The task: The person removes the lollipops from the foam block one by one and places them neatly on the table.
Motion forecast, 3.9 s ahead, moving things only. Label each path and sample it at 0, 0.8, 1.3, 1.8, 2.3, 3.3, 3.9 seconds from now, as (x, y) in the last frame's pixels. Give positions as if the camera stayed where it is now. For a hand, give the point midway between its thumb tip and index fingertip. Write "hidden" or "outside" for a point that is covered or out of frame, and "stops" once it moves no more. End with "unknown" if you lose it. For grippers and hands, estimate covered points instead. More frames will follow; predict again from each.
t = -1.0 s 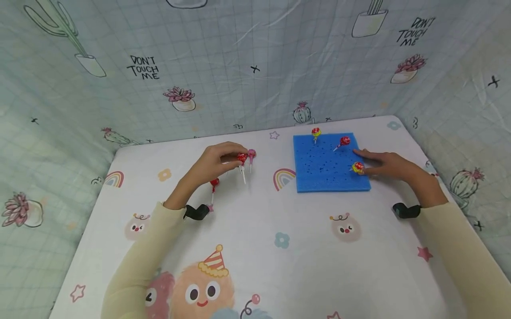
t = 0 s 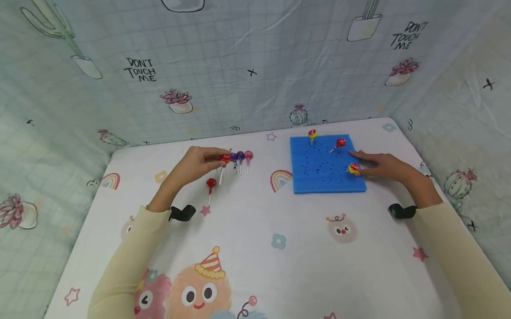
red lollipop: (225, 160) (220, 173) (221, 176) (221, 176) (221, 179) stops
left hand: (224, 159) (218, 173) (219, 176) (219, 176) (219, 179) (219, 178) (226, 167)

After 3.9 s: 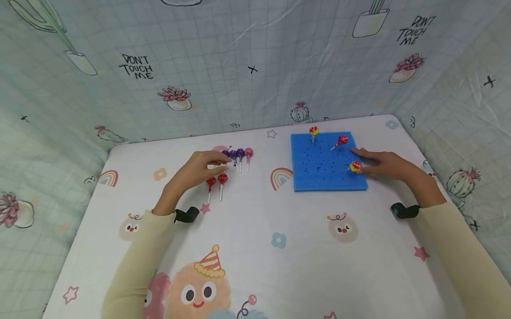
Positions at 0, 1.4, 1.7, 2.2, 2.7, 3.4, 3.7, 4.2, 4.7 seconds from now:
red lollipop: (343, 140) (343, 140) (343, 140) (344, 142) (343, 141) (349, 126) (338, 126) (302, 138) (260, 142)
left hand: (226, 166) (342, 139) (348, 139) (348, 142) (347, 141) (353, 126) (341, 126) (305, 139) (262, 144)

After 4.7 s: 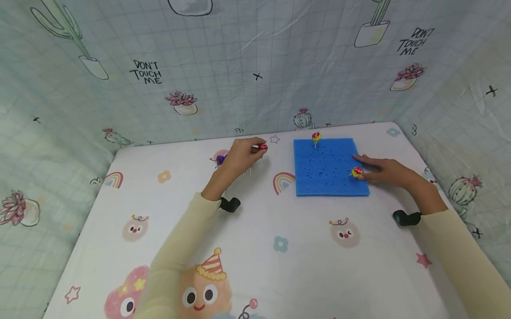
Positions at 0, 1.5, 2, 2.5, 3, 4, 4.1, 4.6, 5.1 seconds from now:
red lollipop: (263, 146) (242, 154) (238, 156) (236, 160) (237, 166) (239, 177) (237, 175) (238, 179) (237, 181)
left hand: (265, 148) (243, 155) (240, 157) (236, 159) (235, 167) (235, 177) (236, 176) (237, 179) (236, 182)

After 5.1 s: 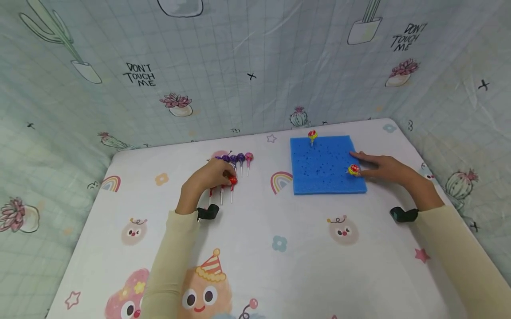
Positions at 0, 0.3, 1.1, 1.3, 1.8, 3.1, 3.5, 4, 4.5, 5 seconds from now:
yellow lollipop: (312, 135) (312, 135) (312, 135) (312, 135) (312, 135) (311, 133) (311, 132) (297, 123) (272, 128) (251, 133)
left hand: (232, 182) (232, 180) (275, 149) (291, 142) (307, 132) (313, 133) (312, 130) (298, 123) (273, 127) (253, 133)

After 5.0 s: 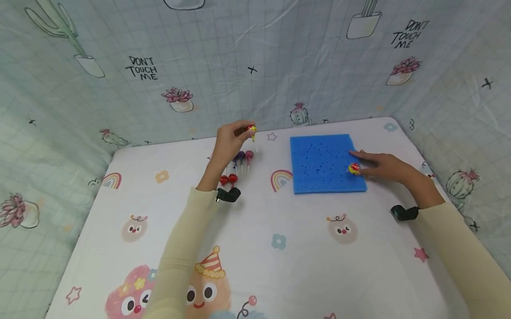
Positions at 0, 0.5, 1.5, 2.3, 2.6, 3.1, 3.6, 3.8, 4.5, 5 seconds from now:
yellow lollipop: (252, 129) (238, 134) (221, 136) (222, 150) (226, 156) (231, 166) (232, 170) (232, 170) (239, 168) (240, 169)
left hand: (253, 129) (240, 133) (223, 136) (222, 151) (225, 156) (232, 169) (232, 172) (233, 171) (239, 169) (240, 170)

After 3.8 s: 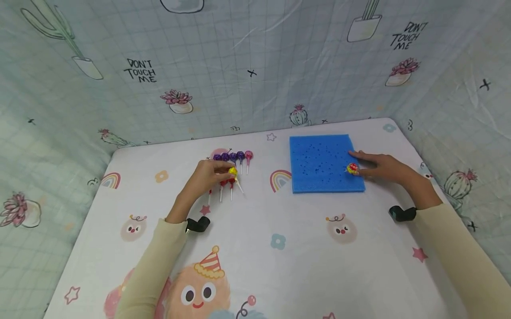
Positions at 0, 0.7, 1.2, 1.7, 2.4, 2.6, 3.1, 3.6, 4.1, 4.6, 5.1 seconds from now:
yellow lollipop: (232, 172) (239, 170) (240, 171) (242, 170) (242, 173) (241, 175) stops
left hand: (233, 173) (239, 171) (240, 171) (240, 170) (241, 173) (240, 175) (240, 175) (268, 169) (314, 163) (347, 166) (355, 168)

